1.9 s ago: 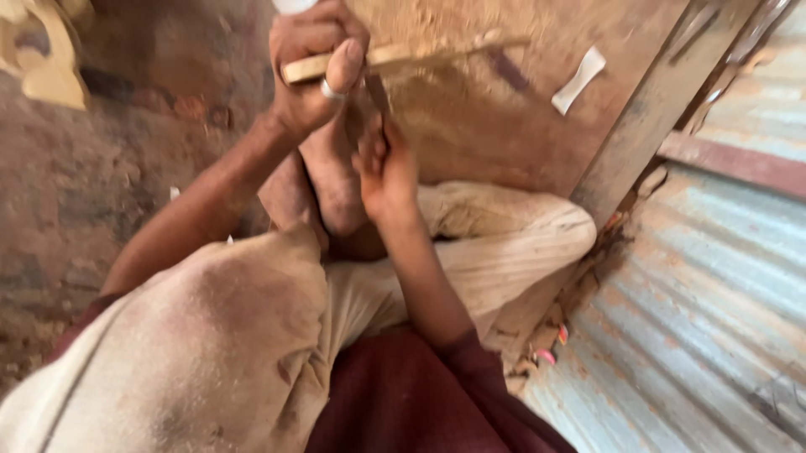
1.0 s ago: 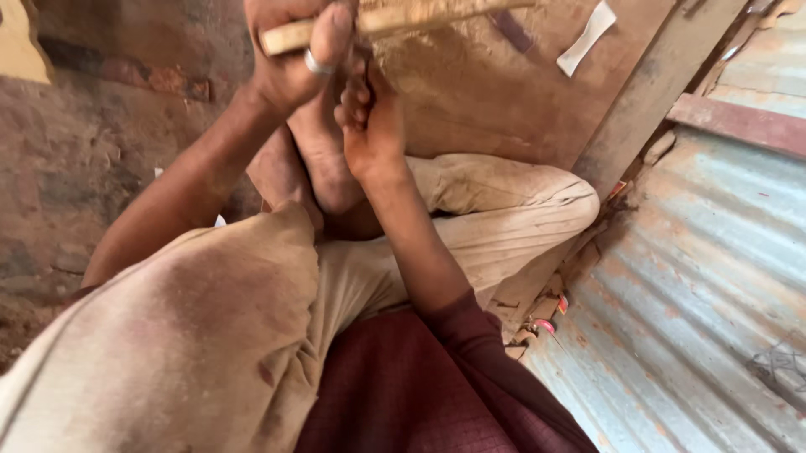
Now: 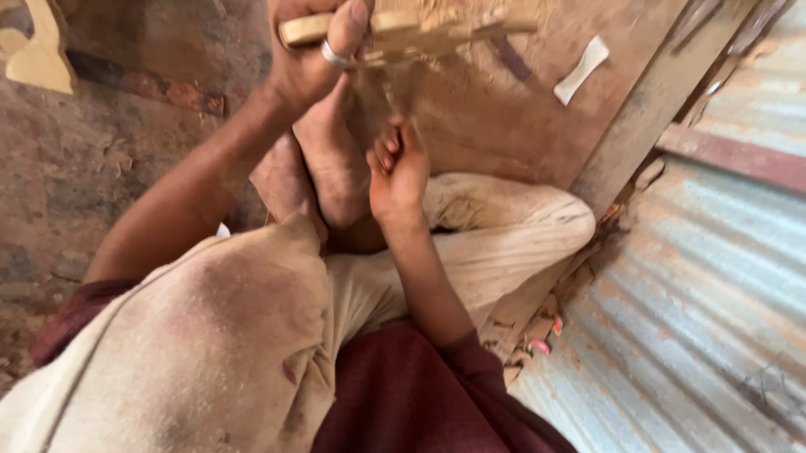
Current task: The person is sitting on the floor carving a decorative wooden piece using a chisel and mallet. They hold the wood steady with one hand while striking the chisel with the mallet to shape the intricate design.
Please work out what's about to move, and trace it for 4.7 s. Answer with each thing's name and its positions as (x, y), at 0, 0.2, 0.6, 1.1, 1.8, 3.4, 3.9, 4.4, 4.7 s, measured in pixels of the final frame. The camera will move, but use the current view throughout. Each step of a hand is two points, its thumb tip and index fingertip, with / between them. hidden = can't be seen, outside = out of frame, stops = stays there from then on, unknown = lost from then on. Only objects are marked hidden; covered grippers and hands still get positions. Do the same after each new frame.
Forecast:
carved wooden panel: (409, 34) (410, 37) (409, 41) (387, 42) (327, 67) hidden (309, 77) (306, 79) (301, 78)
flat sanding file: (390, 101) (407, 90) (363, 98) (357, 79) (318, 91) (307, 95) (311, 101) (310, 106) (312, 115)
left hand: outside/(360, 41) (365, 9)/(360, 48) (360, 11)/(361, 51) (334, 21)/(339, 61) (276, 32)/(281, 75) unknown
right hand: (407, 105)/(390, 109) (409, 128)/(389, 134) (392, 126)/(383, 109) (361, 93)/(360, 84) (312, 108)/(309, 81) (327, 131)/(296, 83) (321, 127)/(303, 85) (304, 107)/(304, 112) (319, 106)/(306, 101)

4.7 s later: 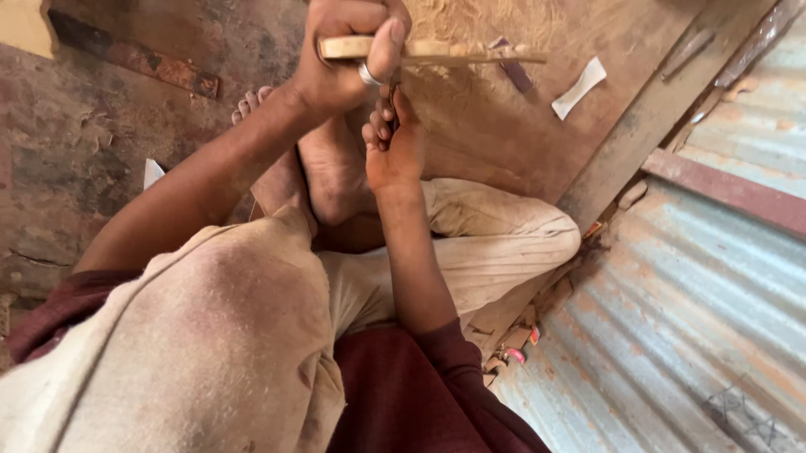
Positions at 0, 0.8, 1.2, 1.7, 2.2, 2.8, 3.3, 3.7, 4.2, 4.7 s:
carved wooden panel: (432, 52) (435, 55) (432, 65) (434, 57) (431, 53) (447, 53) (451, 47) (451, 45) (451, 48) (447, 38)
flat sanding file: (393, 96) (395, 90) (389, 100) (389, 106) (378, 103) (399, 77) (400, 77) (402, 74) (400, 81) (388, 86)
left hand: (401, 24)/(381, 61) (396, 33)/(377, 60) (396, 42)/(379, 72) (396, 27)/(384, 59) (388, 29)/(381, 51) (400, 24)/(394, 45) (407, 10)/(402, 37) (409, 10)/(399, 35) (414, 23)/(404, 38) (410, 8)/(404, 31)
right hand: (401, 87)/(390, 80) (402, 93)/(391, 76) (398, 94)/(394, 104) (396, 114)/(387, 122) (384, 94)/(378, 113) (390, 71)/(388, 94) (390, 66)/(385, 73) (404, 51)/(403, 71) (404, 63)/(399, 67) (393, 62)/(386, 82)

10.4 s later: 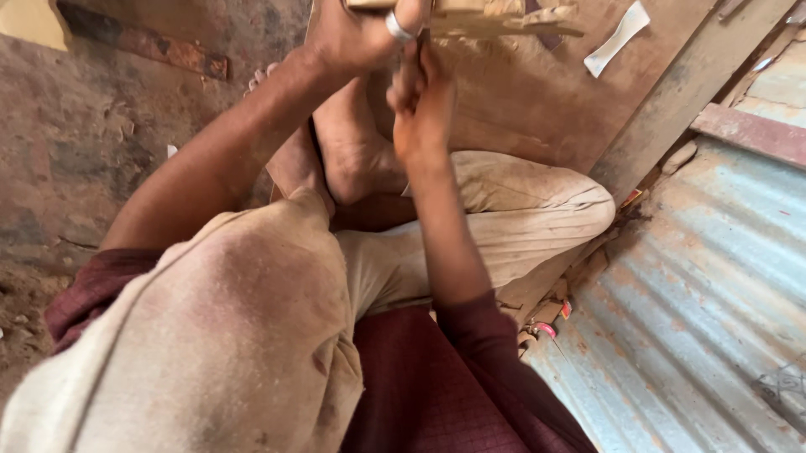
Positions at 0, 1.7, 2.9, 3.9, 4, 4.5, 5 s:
flat sanding file: (419, 53) (415, 55) (423, 36) (414, 52) (414, 57) (418, 54) (413, 59)
left hand: outside/(418, 15) outside outside outside/(417, 10) outside/(417, 14) outside/(414, 7) outside/(416, 13)
right hand: (429, 56)/(408, 57) (425, 59)/(410, 61) (425, 38)/(415, 47) (426, 63)/(414, 67) stops

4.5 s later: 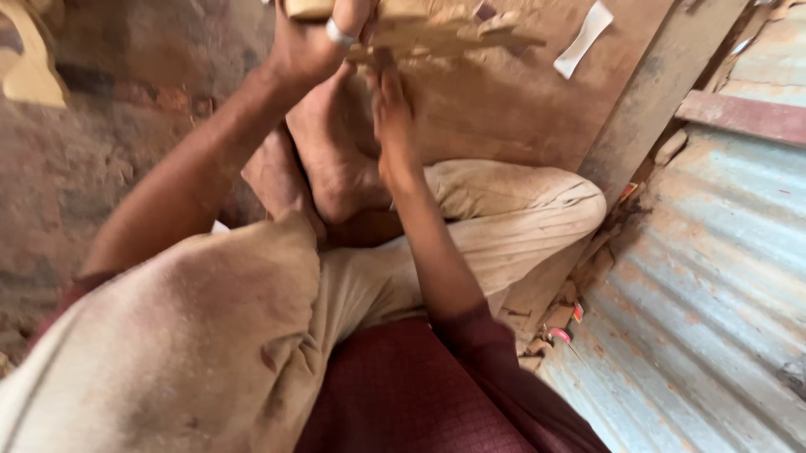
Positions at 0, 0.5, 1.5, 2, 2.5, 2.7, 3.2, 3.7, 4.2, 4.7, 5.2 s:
carved wooden panel: (419, 31) (419, 32) (421, 30) (356, 23) (300, 18) (280, 16) (298, 18) (274, 28) (328, 32) (346, 15) (388, 22)
flat sanding file: (385, 68) (382, 73) (386, 73) (413, 78) (444, 112) (444, 109) (441, 104) (443, 105) (441, 102) (499, 90) (399, 86)
right hand: (391, 73)/(376, 78) (394, 76)/(374, 83) (397, 77)/(376, 82) (422, 103)/(404, 109) (444, 131)/(426, 136) (444, 126)/(427, 131) (442, 121)/(425, 127) (443, 121)/(425, 127) (444, 121)/(429, 124) (473, 95)/(461, 109) (384, 96)/(400, 57)

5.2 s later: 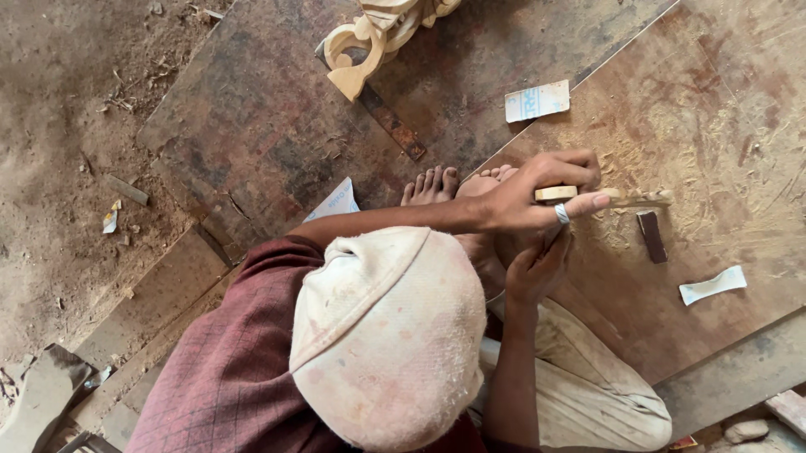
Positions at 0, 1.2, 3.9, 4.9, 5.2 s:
carved wooden panel: (604, 199) (587, 213) (576, 190) (584, 179) (587, 182)
flat sanding file: (554, 234) (501, 237) (541, 202) (526, 209) (535, 209)
left hand: (597, 203)/(581, 204) (573, 211)/(547, 211) (532, 150)/(521, 153) (604, 140)/(603, 137) (613, 144)/(604, 140)
right hand: (539, 233)/(568, 217) (503, 247)/(527, 215) (541, 213)/(544, 211) (548, 182)/(545, 193) (559, 179)/(548, 192)

